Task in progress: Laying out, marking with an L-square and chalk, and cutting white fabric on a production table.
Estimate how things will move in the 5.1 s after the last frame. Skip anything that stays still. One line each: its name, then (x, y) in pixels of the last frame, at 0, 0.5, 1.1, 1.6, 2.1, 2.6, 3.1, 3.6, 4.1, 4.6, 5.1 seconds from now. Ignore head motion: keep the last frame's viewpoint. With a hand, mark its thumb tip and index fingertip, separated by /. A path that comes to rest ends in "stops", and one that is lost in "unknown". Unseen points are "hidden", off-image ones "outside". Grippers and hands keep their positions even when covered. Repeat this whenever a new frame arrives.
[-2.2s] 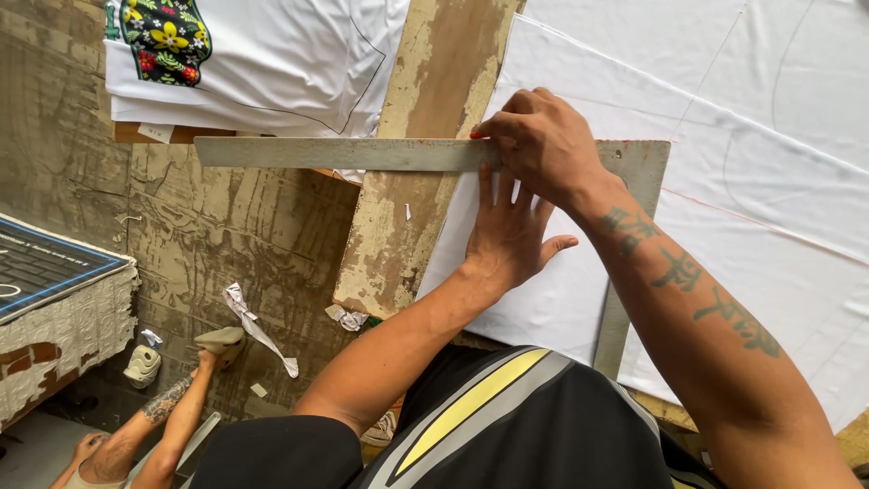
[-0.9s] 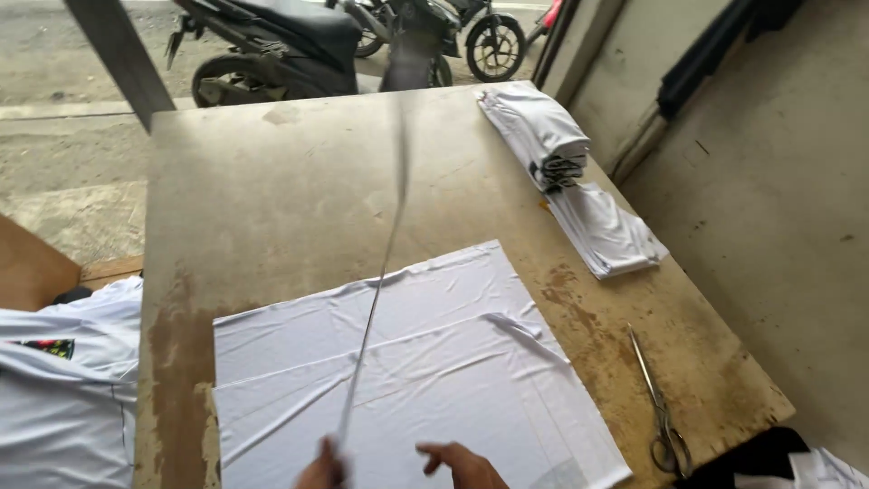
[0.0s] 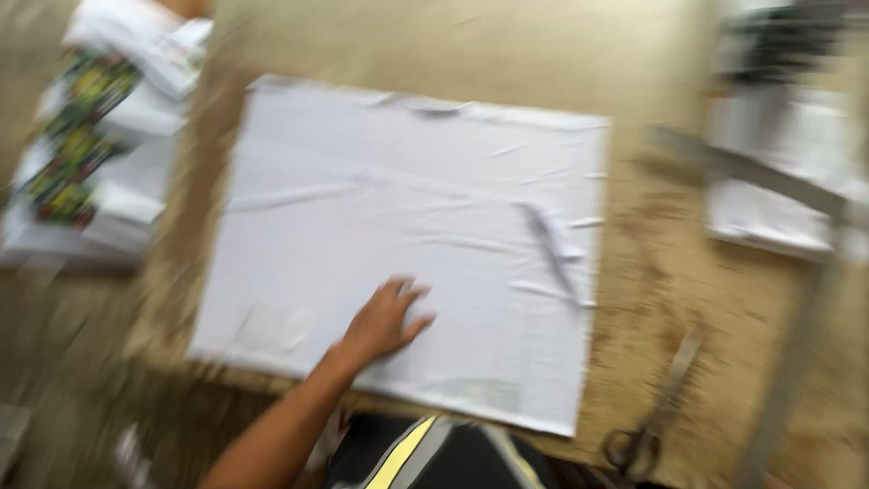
orange tailor's chalk: hidden (569, 310) (374, 225) (371, 225) (346, 206) (408, 154) (656, 284) stops
large metal tailor's scissors: (661, 405) (661, 405) (661, 405) (661, 405) (661, 405) (661, 405) (661, 405) (663, 408) (648, 446) outside outside
left hand: (421, 315)/(420, 289) (300, 184)/(308, 157) (429, 285)/(423, 246) (435, 297)/(426, 245) (426, 281)/(419, 242) (421, 276)/(419, 243) (445, 335)/(433, 293) (382, 380)/(343, 331) (477, 474)/(498, 418) (267, 366)/(223, 333) (370, 385)/(353, 341)

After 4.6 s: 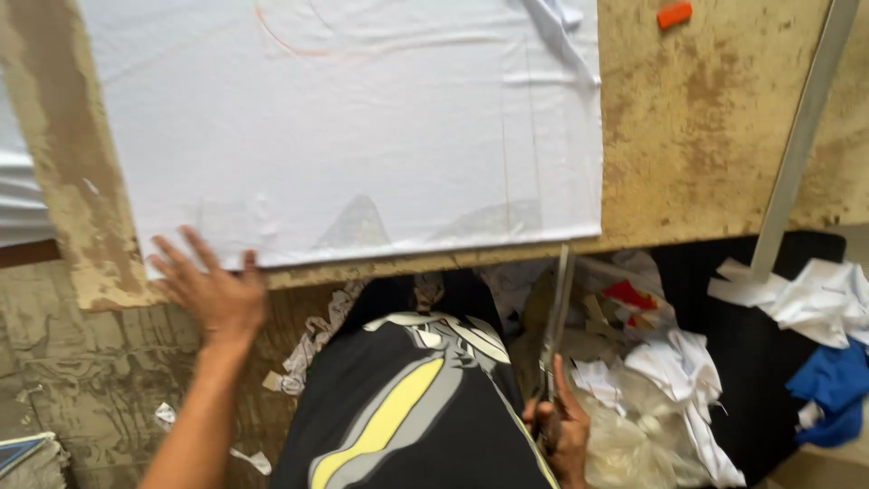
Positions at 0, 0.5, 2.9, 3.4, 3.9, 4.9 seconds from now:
large metal tailor's scissors: (551, 353) (510, 307) (518, 163) (517, 122) (519, 89) outside
left hand: (257, 249)/(187, 228) (380, 235)/(344, 190) unknown
right hand: (546, 403)/(561, 359) (488, 364)/(514, 318) (501, 221)/(530, 181) (497, 181)/(529, 140) (488, 128)/(524, 116) (500, 14)/(531, 23)

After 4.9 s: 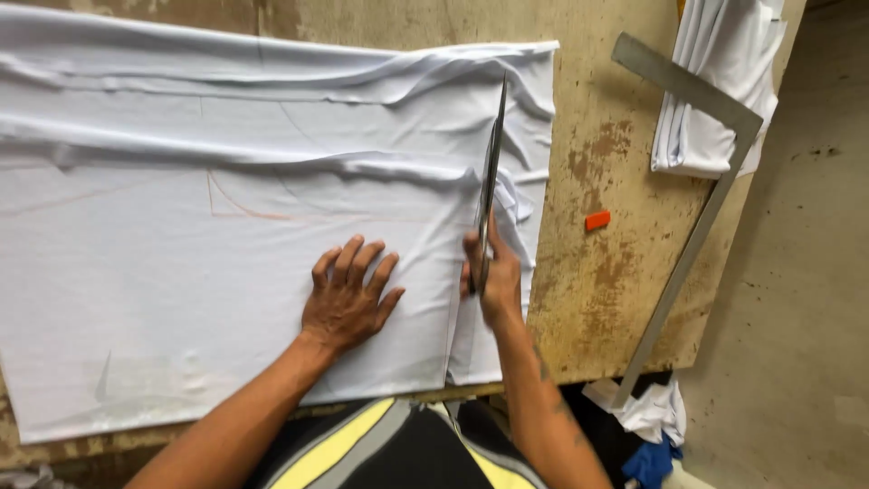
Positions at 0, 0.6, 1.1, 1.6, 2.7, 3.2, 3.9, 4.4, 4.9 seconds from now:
large metal tailor's scissors: (487, 197) (493, 126) (509, 289) (521, 416) (582, 211) (573, 230) (565, 237) (536, 218) (532, 215)
left hand: (400, 283)/(394, 250) (394, 272)/(388, 246) (397, 304)/(382, 262) (376, 360)/(367, 336) (475, 235)/(458, 235) (455, 231)/(455, 237) (453, 240)/(456, 229) (446, 294)/(446, 274) (443, 294)/(444, 273)
right hand: (463, 223)/(485, 206) (473, 154)/(492, 140) unknown

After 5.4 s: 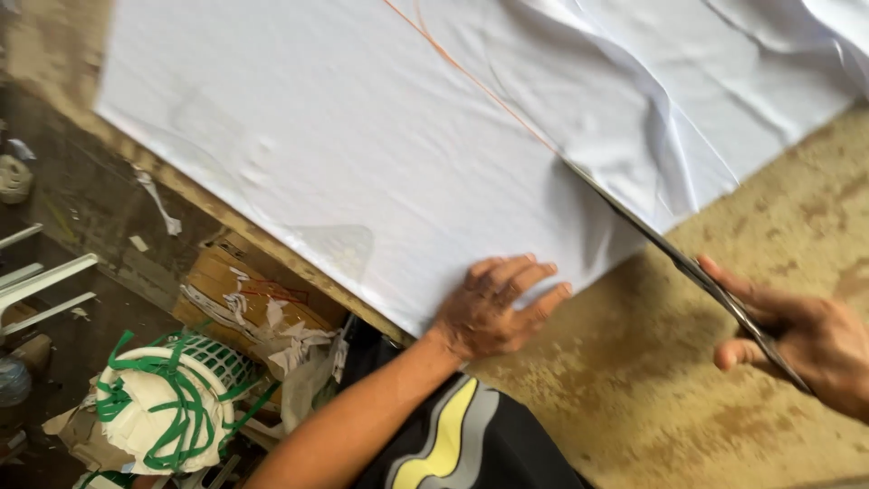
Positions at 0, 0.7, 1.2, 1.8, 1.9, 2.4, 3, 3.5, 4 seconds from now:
large metal tailor's scissors: (686, 265) (651, 221) (615, 201) (570, 204) (565, 203) (518, 213) (461, 205) (419, 188) (387, 168)
left hand: (543, 304)/(569, 284) (546, 300)/(568, 281) (545, 329)/(556, 275) outside outside outside outside outside outside
right hand: (717, 356)/(708, 260) (670, 320)/(666, 222) (626, 301)/(629, 199) (560, 300)/(590, 200) (553, 299)/(589, 202) (485, 305)/(541, 220) (413, 277)/(472, 210) (354, 246)/(429, 195) (314, 212)/(399, 174)

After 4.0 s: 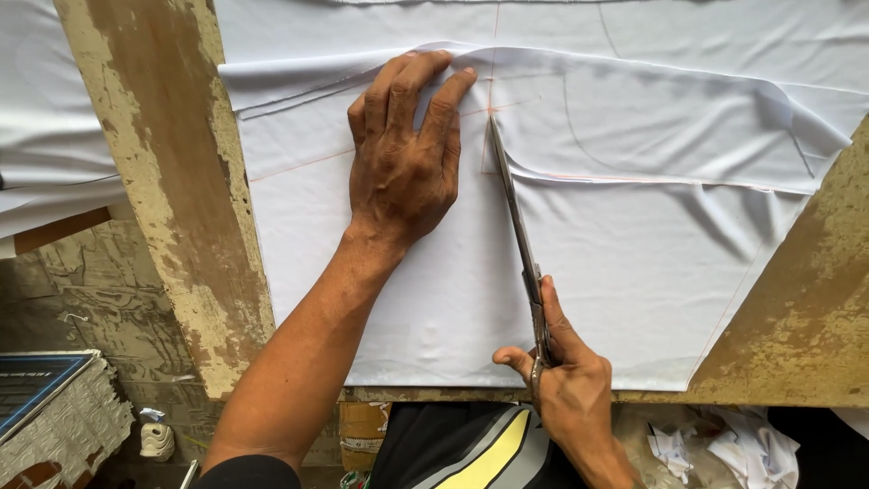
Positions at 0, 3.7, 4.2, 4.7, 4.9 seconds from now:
large metal tailor's scissors: (532, 283) (519, 100) (449, 112) (395, 194) (608, 308)
long white fabric offcut: hidden hidden hidden (439, 73) (504, 82)
right hand: (501, 358)/(547, 282) (676, 143)/(547, 62) (596, 148)/(488, 74) (524, 245)/(461, 141) (641, 363)/(657, 276)

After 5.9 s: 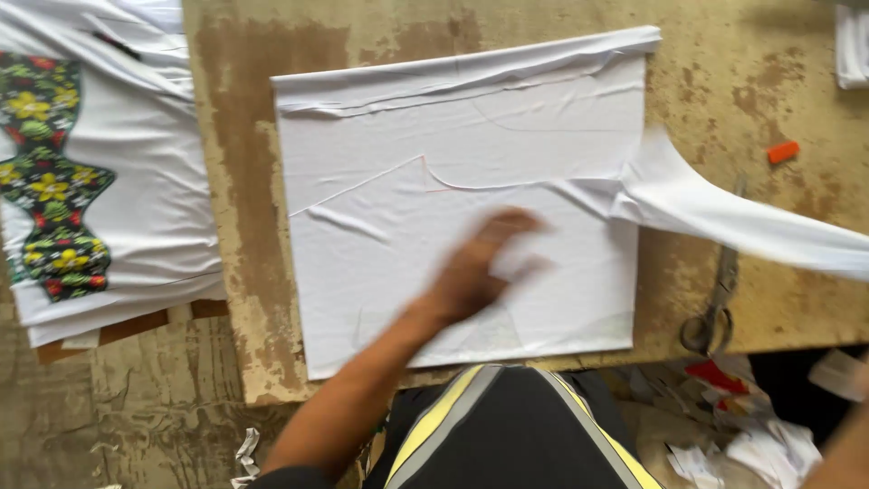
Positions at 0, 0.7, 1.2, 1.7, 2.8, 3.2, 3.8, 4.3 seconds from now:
white fabric panel with chalk marks: (468, 204) (468, 204) (470, 215) (479, 203) (481, 213) (480, 199) stops
left hand: (535, 269)/(536, 239) (398, 299)/(358, 259) (341, 158)/(340, 140) (306, 61)/(301, 21) (297, 109)/(309, 96) (284, 74)/(286, 60) (282, 80)/(291, 66) (275, 51)/(270, 50)
right hand: (841, 297)/(793, 265) (556, 258)/(583, 214) (597, 109)/(605, 96) (580, 24)/outside (557, 52)/(574, 18) (560, 35)/outside (552, 44)/(567, 31) (546, 76)/(572, 33)

